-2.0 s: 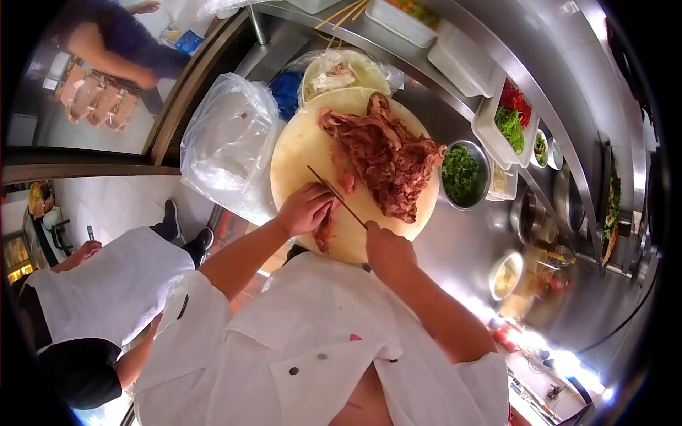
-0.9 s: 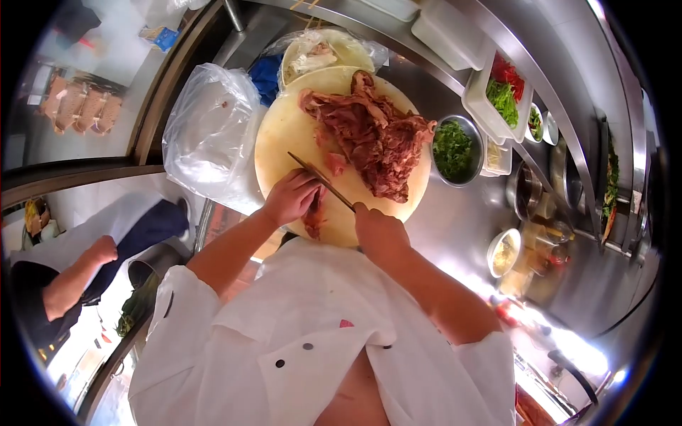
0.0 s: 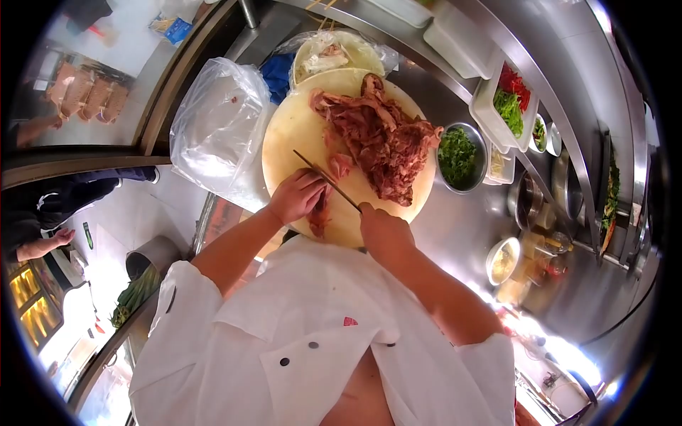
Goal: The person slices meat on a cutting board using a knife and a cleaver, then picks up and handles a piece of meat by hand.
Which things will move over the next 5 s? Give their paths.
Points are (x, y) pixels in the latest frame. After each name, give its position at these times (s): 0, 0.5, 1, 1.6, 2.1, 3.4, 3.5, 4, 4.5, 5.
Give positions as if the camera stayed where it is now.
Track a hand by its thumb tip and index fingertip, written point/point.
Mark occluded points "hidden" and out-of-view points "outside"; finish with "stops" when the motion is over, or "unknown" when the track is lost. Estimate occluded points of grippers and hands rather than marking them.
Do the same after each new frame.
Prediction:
steel cleaver: (327, 180) (310, 164) (327, 183) (305, 159) (333, 189) (313, 171) (305, 165) (311, 167) (342, 188) (344, 189)
right hand: (369, 225)/(368, 216) (351, 208)/(350, 196) (371, 227)/(369, 216) (344, 196)/(343, 186) (375, 231)/(373, 221) (356, 215)/(353, 203) (348, 205)/(345, 195) (348, 206)/(349, 196) (365, 224)/(368, 218) (363, 225)/(367, 221)

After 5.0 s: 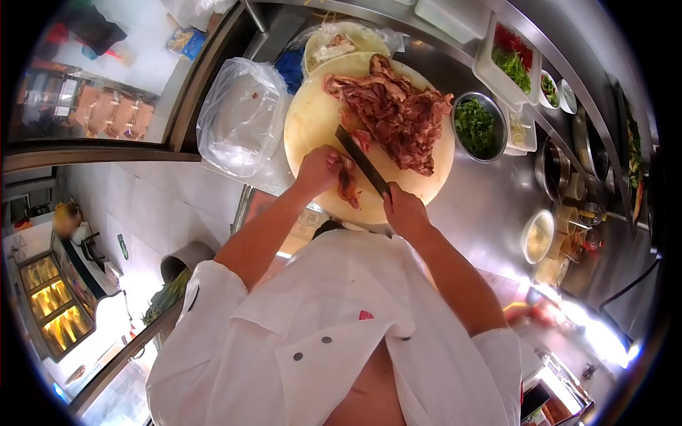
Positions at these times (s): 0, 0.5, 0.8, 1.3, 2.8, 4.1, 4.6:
left hand: (338, 165)/(335, 159) (337, 165)/(336, 161) (328, 160)/(326, 162) (334, 156)/(332, 157) (342, 152)/(341, 152) (291, 100)/(288, 100) (301, 100)/(303, 93)

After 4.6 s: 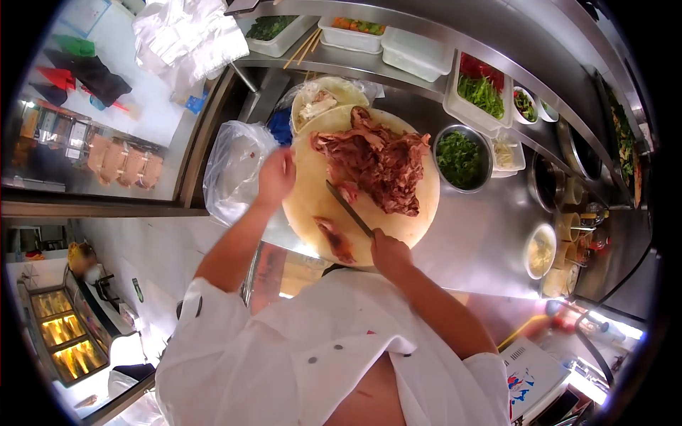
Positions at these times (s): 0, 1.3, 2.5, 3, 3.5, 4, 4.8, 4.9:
steel cleaver: (350, 209) (343, 217) (323, 201) (345, 220) (316, 198) (340, 218) (333, 217) (338, 221)
left hand: (290, 161)/(291, 154) (334, 236)/(340, 218) stops
right hand: (374, 241)/(378, 241) (381, 250)/(381, 243) (364, 231)/(362, 222) (388, 252)/(386, 245) (352, 223)/(354, 219) (383, 249)/(380, 239) stops

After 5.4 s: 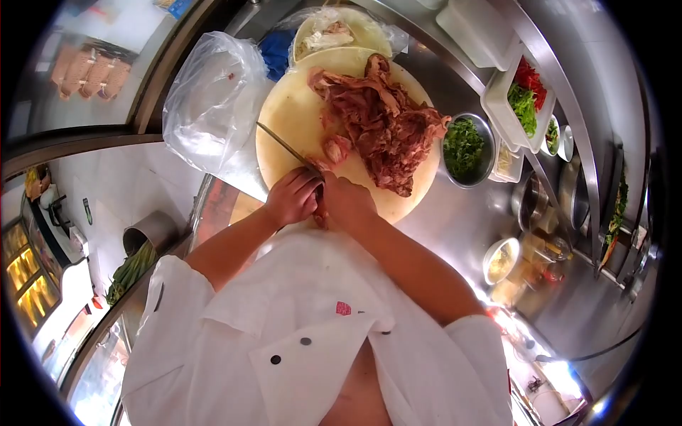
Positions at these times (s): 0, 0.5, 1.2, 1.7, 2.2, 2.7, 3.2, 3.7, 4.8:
steel cleaver: (290, 149) (320, 184) (290, 148) (319, 185) (292, 156) (320, 187) (311, 172) (310, 154) (329, 194)
left hand: (311, 194)/(319, 179) (311, 197)/(319, 183) (313, 194)/(321, 181) (310, 195)/(318, 185) (312, 194)/(319, 184) (312, 196)/(319, 187) (313, 194)/(321, 185) (312, 199)/(318, 188) (325, 216)/(329, 191)
right hand: (330, 198)/(331, 182) (365, 233)/(364, 221) (326, 202)/(331, 181) (360, 232)/(361, 221) (334, 201)/(333, 189) (363, 237)/(363, 224) (350, 224)/(349, 207) (341, 195)/(344, 188) (371, 244)/(369, 228)

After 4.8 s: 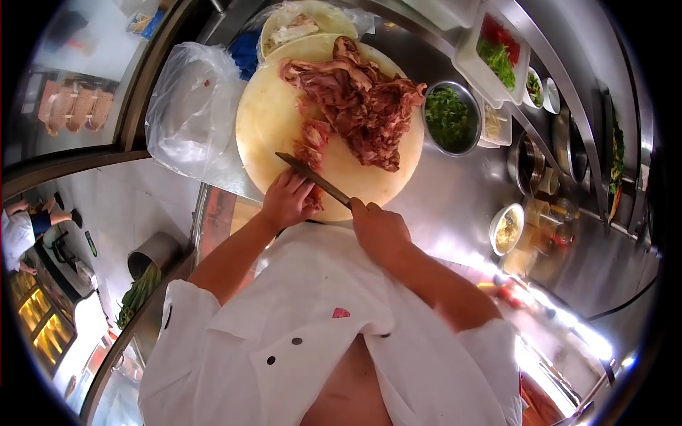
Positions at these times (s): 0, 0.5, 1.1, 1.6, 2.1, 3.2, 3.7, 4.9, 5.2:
steel cleaver: (313, 178) (295, 161) (292, 147) (308, 177) (294, 159) (311, 176) (287, 157) (286, 157) (292, 157)
right hand: (364, 224)/(360, 207) (345, 206)/(342, 193) (336, 188)/(336, 176) (355, 222)/(355, 210) (340, 205)/(339, 196) (358, 223)/(357, 212) (335, 200)/(333, 189) (333, 201)/(331, 187) (340, 200)/(338, 189)

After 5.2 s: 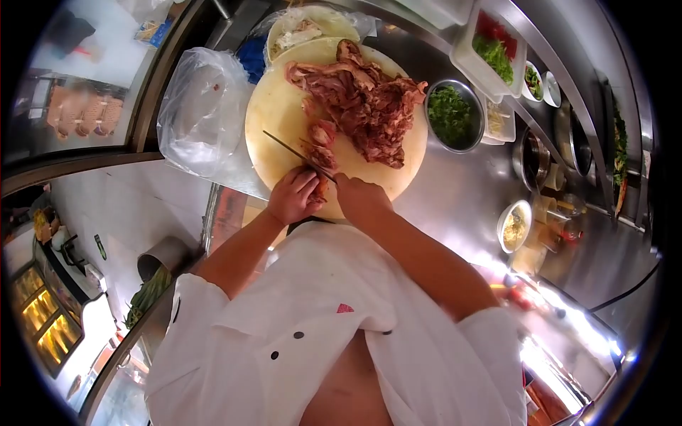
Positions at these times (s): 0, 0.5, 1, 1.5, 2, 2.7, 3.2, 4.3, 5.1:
steel cleaver: (299, 155) (309, 167) (301, 156) (301, 164) (313, 175) (301, 163) (300, 166) (304, 172) (307, 170)
right hand: (347, 196)/(344, 185) (354, 210)/(353, 201) (347, 196)/(347, 189) (345, 207)/(344, 196) (361, 217)/(359, 207) (342, 197)/(344, 192) (343, 206)/(342, 196) (343, 207)/(348, 204) (345, 205)/(348, 200)

